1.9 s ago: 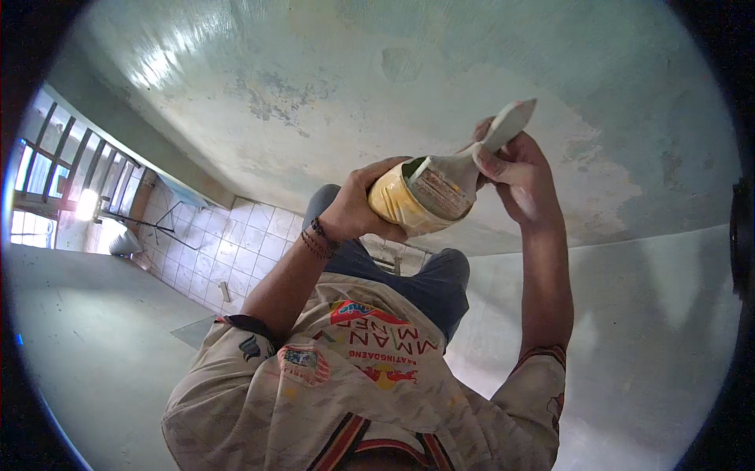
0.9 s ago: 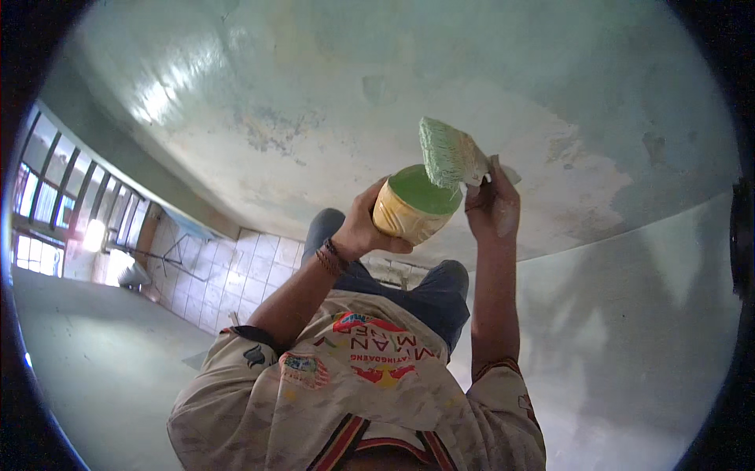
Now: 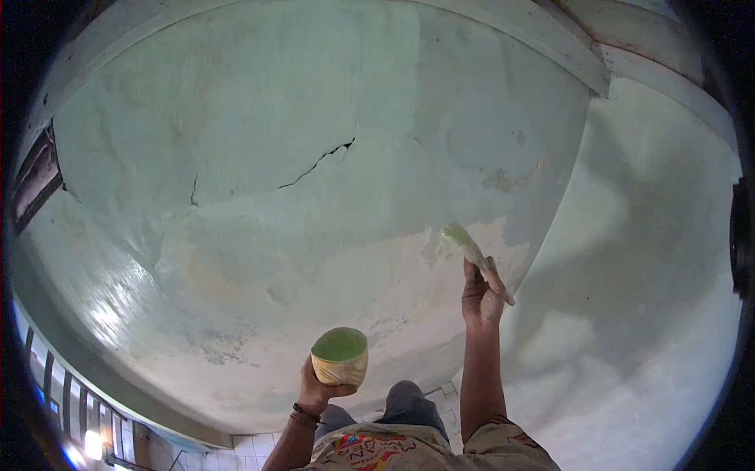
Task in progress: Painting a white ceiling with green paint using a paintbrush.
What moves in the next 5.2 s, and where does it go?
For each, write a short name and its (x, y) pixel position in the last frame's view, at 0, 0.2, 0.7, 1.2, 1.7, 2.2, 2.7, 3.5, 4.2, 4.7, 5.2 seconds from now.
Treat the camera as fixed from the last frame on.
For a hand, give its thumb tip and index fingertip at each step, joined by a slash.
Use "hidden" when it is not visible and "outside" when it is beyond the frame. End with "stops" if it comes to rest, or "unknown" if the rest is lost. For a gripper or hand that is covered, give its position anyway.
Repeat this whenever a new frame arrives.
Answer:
yellow plastic paint container: (340, 357) (339, 353) (318, 348) (312, 345) (299, 346) (294, 339) (287, 339) (274, 337) (278, 326) (270, 328) (262, 327)
white-handled paintbrush: (475, 257) (486, 240) (498, 168) (506, 146) (525, 86) (507, 97) (517, 99) (543, 87) (517, 80) (522, 57) (477, 173)
left hand: (356, 387)/(337, 350) (355, 384)/(335, 346) (336, 380)/(316, 342) (329, 375)/(310, 340) (320, 377)/(291, 337) (315, 368)/(287, 332) (306, 367)/(284, 329) (286, 360)/(262, 333) (294, 359)/(270, 320) (277, 350)/(262, 323) (278, 356)/(256, 322)
right hand: (490, 264)/(487, 262) (503, 249)/(499, 246) (510, 174)/(514, 173) (513, 145)/(519, 152) (529, 82)/(535, 88) (510, 85)/(518, 95) (518, 84)/(525, 88) (517, 74)/(521, 77) (519, 71)/(525, 81) (521, 55)/(533, 67) (492, 176)/(490, 174)

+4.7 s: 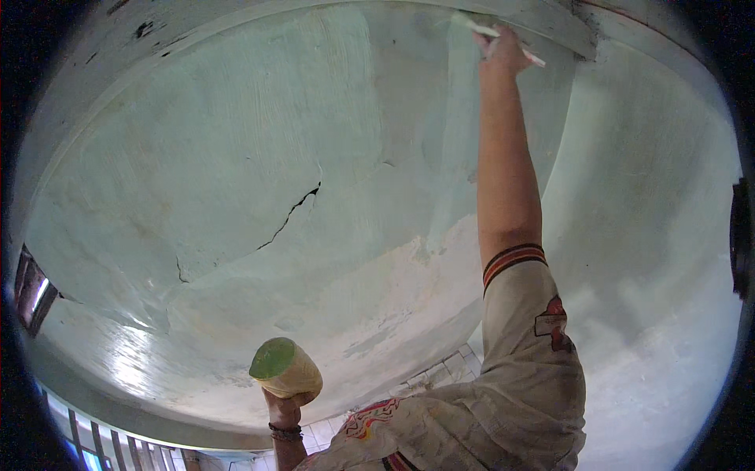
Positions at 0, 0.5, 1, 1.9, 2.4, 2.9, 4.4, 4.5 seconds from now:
yellow plastic paint container: (285, 370) (279, 373) (257, 389) (275, 380) (300, 358) (289, 376) stops
white-handled paintbrush: (495, 35) (458, 169) (474, 180) (435, 314) (495, 108) (452, 79) (471, 30) (462, 61)
left hand: (297, 389)/(277, 365) (300, 397)/(272, 367) (279, 413)/(250, 386) (283, 399)/(273, 369) (321, 384)/(296, 352) (321, 397)/(292, 365) (308, 402)/(279, 373) (306, 403)/(276, 376)
right hand: (494, 35)/(509, 44) (475, 170)/(472, 167) (472, 198)/(472, 199) (437, 300)/(439, 304) (486, 111)/(490, 107) (467, 69)/(482, 66) (455, 30)/(476, 24) (481, 44)/(486, 49)

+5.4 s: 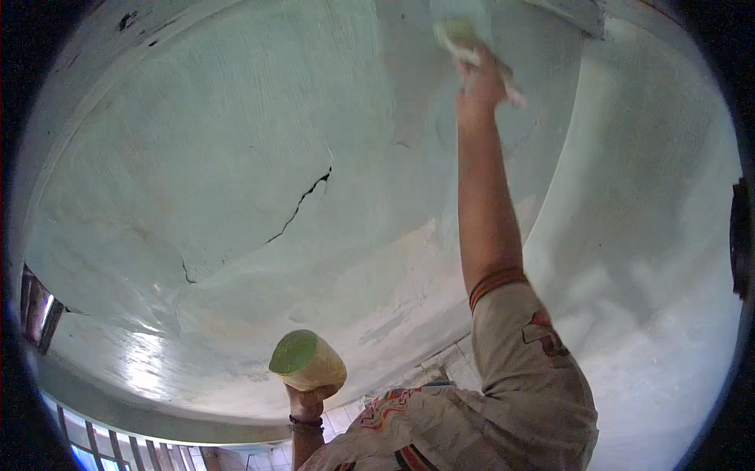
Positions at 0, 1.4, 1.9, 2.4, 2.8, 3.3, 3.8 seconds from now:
yellow plastic paint container: (308, 361) (317, 354) (354, 353) (333, 378) (318, 383) (313, 365) (299, 361)
white-handled paintbrush: (474, 57) (481, 222) (438, 261) (322, 361) (305, 382) (288, 358) (291, 367)
left hand: (331, 384)/(298, 356) (321, 373)/(309, 348) (365, 387)/(333, 337) (352, 397)/(312, 355) (337, 392)/(292, 360) (332, 385)/(284, 349) (324, 391)/(285, 349)
right hand: (481, 49)/(485, 48) (492, 219)/(491, 217) (457, 270)/(463, 248) (328, 372)/(317, 365) (310, 386)/(300, 387) (299, 365)/(285, 364) (304, 376)/(288, 370)

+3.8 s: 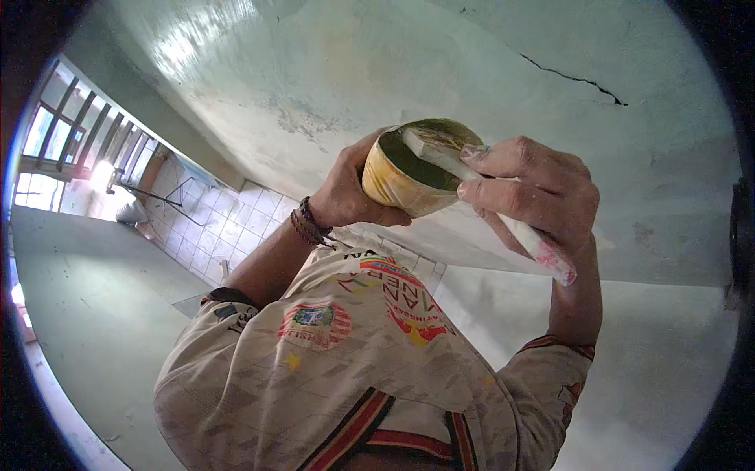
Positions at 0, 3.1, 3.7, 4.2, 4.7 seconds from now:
yellow plastic paint container: (420, 167) (402, 175) (407, 178) (393, 169) (402, 180)
white-handled paintbrush: (481, 188) (664, 212) (714, 200) hidden (716, 218)
left hand: (408, 220)/(416, 140) (401, 224)/(413, 169) (398, 222)/(409, 164) (387, 212)/(394, 157) (396, 222)/(404, 166)
right hand: (481, 213)/(475, 188) (673, 231)/(673, 230) (728, 217)/(726, 207) unknown

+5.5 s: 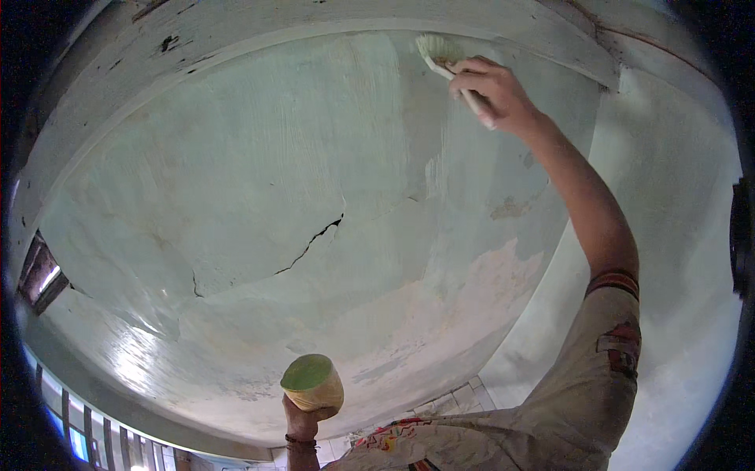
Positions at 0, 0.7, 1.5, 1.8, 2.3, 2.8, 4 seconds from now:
yellow plastic paint container: (313, 384) (321, 385) (320, 382) (327, 377) (331, 381) (341, 384) (345, 372)
white-handled paintbrush: (454, 74) (438, 58) (451, 56) (453, 64) (428, 157) (455, 62) (467, 68)
left hand: (332, 405)/(308, 375) (345, 406)/(313, 377) (347, 404)/(317, 371) (353, 400)/(324, 369) (358, 402)/(331, 373) (366, 406)/(342, 378) (369, 395)/(343, 364)
right hand: (472, 93)/(466, 83) (443, 84)/(441, 80) (445, 96)/(446, 91) (449, 88)/(452, 83) (435, 174)/(434, 174) (453, 80)/(452, 67) (468, 79)/(469, 73)

